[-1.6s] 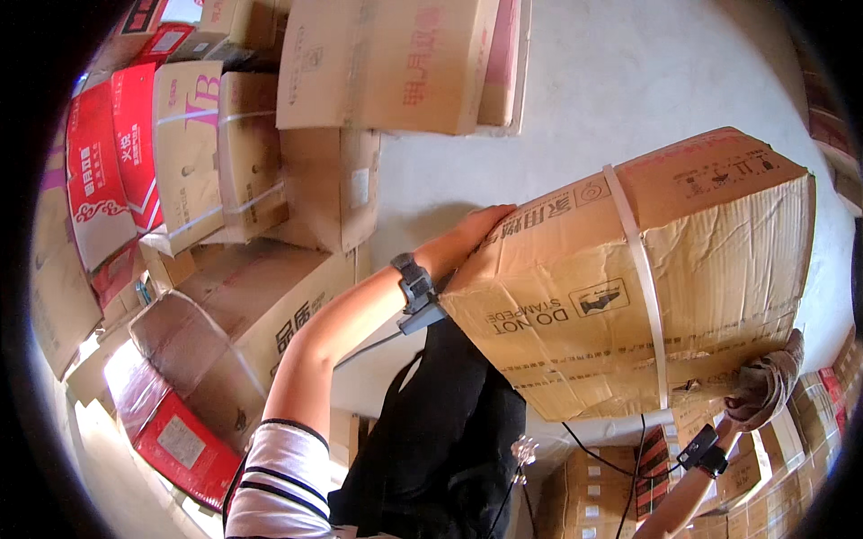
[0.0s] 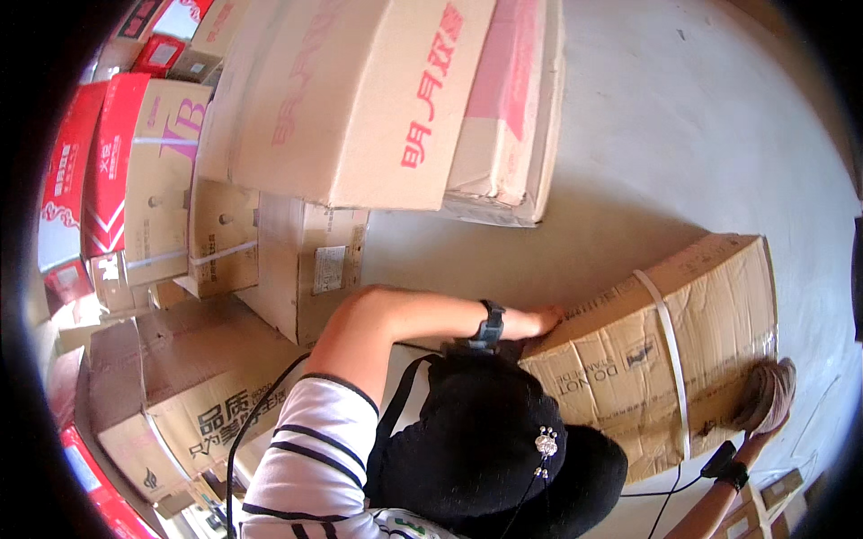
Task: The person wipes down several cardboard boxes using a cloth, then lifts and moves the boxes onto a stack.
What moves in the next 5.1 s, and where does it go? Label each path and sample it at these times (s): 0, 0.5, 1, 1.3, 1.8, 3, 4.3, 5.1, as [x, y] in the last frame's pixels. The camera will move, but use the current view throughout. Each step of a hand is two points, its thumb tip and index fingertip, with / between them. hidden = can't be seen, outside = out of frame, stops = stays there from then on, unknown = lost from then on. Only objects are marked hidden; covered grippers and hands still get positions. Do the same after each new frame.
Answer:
brown cardboard box with white strap: [654, 353] [631, 363] stops
brownish-pink cloth: [766, 395] [748, 511] hidden hidden [113, 477] [256, 33] [176, 48] outside
left hand: [562, 310]/[559, 310] [350, 398]/[362, 356] unknown
right hand: [779, 398]/[784, 377] [784, 515]/[783, 494] unknown

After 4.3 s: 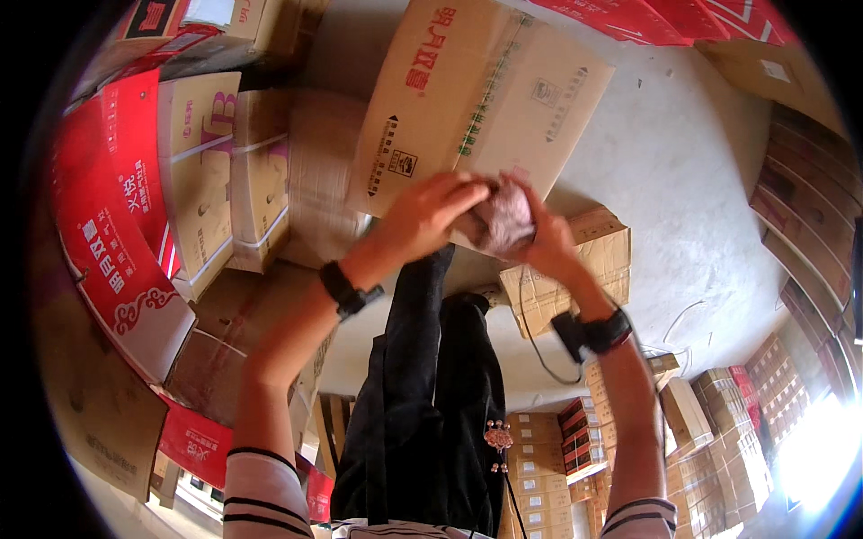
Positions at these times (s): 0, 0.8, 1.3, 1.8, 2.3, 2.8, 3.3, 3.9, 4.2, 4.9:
brownish-pink cloth: [499, 216] [517, 35] [559, 179] [613, 150] [581, 84] [506, 264] [540, 92] [546, 65] [516, 111] [482, 223]
left hand: [463, 209]/[488, 188] [476, 17]/[481, 4] [532, 186]/[544, 165] [588, 139]/[603, 124] [547, 72]/[566, 53] [505, 274]/[523, 254] [499, 94]/[492, 64] [506, 58]/[554, 33] [490, 118]/[519, 87] [447, 230]/[472, 177]
right hand: [501, 241]/[510, 177] [537, 28]/outside [577, 196]/[563, 165] [625, 169]/[621, 129] [589, 104]/[596, 69] [514, 285]/[514, 250] [573, 102]/[594, 72] [555, 100]/[562, 40] [539, 136]/[532, 98] [496, 246]/[513, 194]

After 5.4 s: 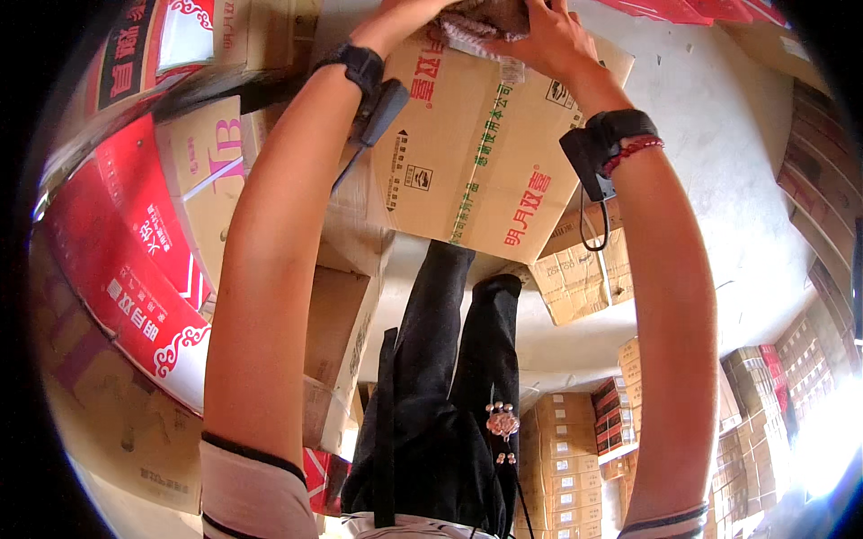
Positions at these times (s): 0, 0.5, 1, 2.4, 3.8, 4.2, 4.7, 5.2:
brownish-pink cloth: [483, 23] [445, 243] [584, 33] [399, 247] [638, 366] [641, 292] [679, 50] [558, 271]
left hand: outside [429, 245]/[416, 218] [577, 8]/outside [390, 258]/[379, 254] [629, 391]/[625, 371] [610, 179]/[655, 129] [578, 87]/[617, 20] [572, 80]/[615, 15]
right hand: [502, 37]/outside [462, 256]/[458, 229] [602, 37]/[605, 4] [422, 255]/[405, 234] [643, 369]/[634, 355] [642, 296]/[645, 283] [670, 76]/[674, 62] [569, 275]/[563, 270]

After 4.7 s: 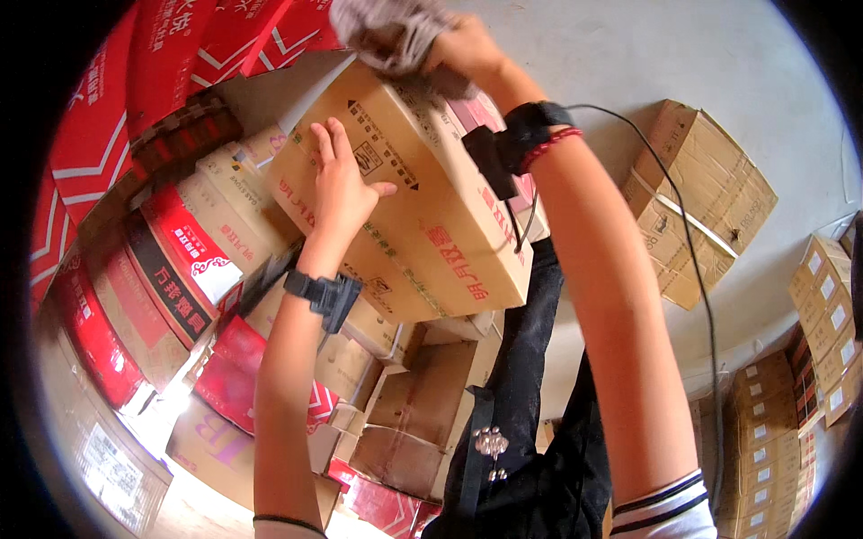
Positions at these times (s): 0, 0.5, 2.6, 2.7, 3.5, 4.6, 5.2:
brownish-pink cloth: [391, 32] [566, 308] [625, 255] [615, 231] [326, 158] [440, 296] [520, 294]
left hand: [384, 184]/[326, 120] [377, 184]/[322, 119] [384, 243]/[318, 230] [381, 253]/[318, 245] [427, 306]/[397, 303] [458, 334]/[440, 327] [495, 329]/[492, 315]
right hand: [423, 59]/[417, 36] [583, 305]/[574, 303] [620, 260]/[629, 238] [612, 238]/[621, 213] [326, 160]/[322, 145] [458, 319]/[454, 314] [537, 288]/[530, 293]

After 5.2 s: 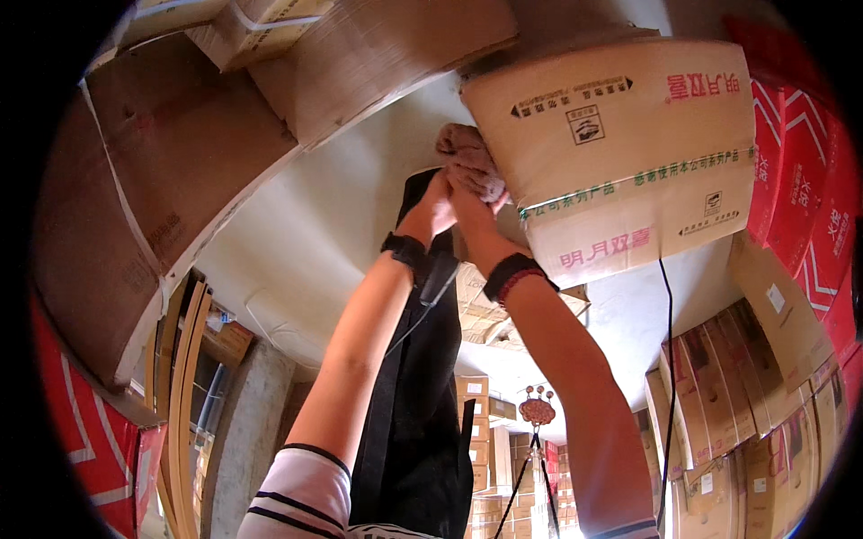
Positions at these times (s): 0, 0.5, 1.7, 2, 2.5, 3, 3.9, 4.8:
brownish-pink cloth: [472, 162] [581, 356] [620, 305] [784, 243] [759, 175] [759, 180] [573, 385] [568, 370]
cardboard box with red characters and green-lettered tape: [614, 155] [614, 155] [614, 155] [631, 127] [620, 127] [634, 128] [539, 324] [535, 321]
left hand: [456, 160]/[488, 155] [532, 285]/[529, 280] [449, 29]/[433, 46] [480, 23]/[498, 38] [469, 24]/[488, 32] [476, 18]/[489, 29] [548, 282]/[538, 289] [505, 267]/[490, 243]
right hand: [502, 192]/[476, 175] [542, 337]/[552, 344] [634, 313]/[630, 311] [787, 277]/[786, 246] [779, 198]/[767, 189] [787, 205]/[768, 188] [573, 404]/[573, 385] [573, 385]/[574, 376]

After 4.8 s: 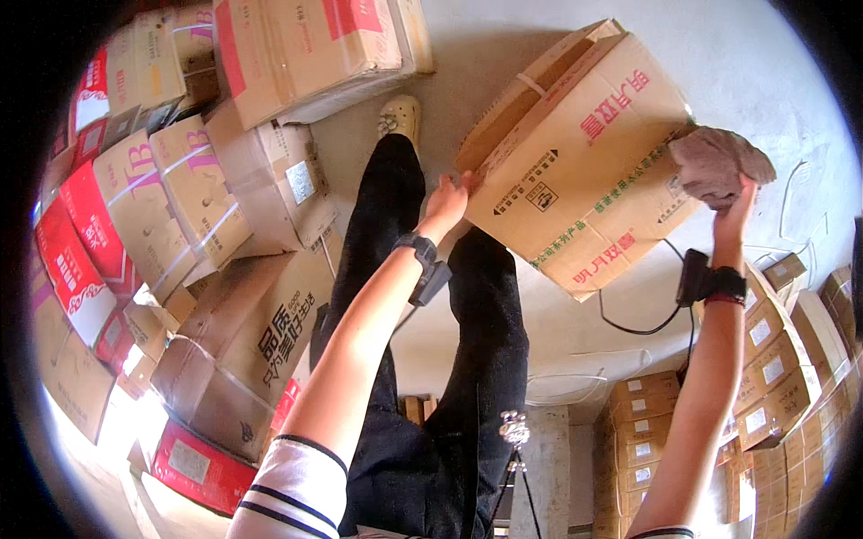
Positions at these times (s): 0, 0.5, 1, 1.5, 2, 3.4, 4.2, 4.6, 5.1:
brownish-pink cloth: [719, 164] [516, 257] [340, 222] [241, 156] [310, 85] [204, 114] [176, 157] [197, 219] [196, 144]
cardboard box with red characters and green-lettered tape: [583, 168] [601, 163] stops
left hand: [469, 174]/[450, 177] [450, 258]/[449, 235] [275, 179]/[308, 138] [219, 186]/[267, 151] [202, 147]/[237, 119] [143, 144]/[180, 111] [132, 223]/[142, 199] [167, 232]/[227, 230] [173, 183]/[195, 147]
right hand: [744, 173]/[737, 162] [543, 265]/[535, 247] [396, 189]/[373, 178] [241, 143]/[273, 120] [362, 14]/[366, 15] outside [215, 106]/[229, 106] [153, 150]/[186, 149] [212, 175]/[236, 112]

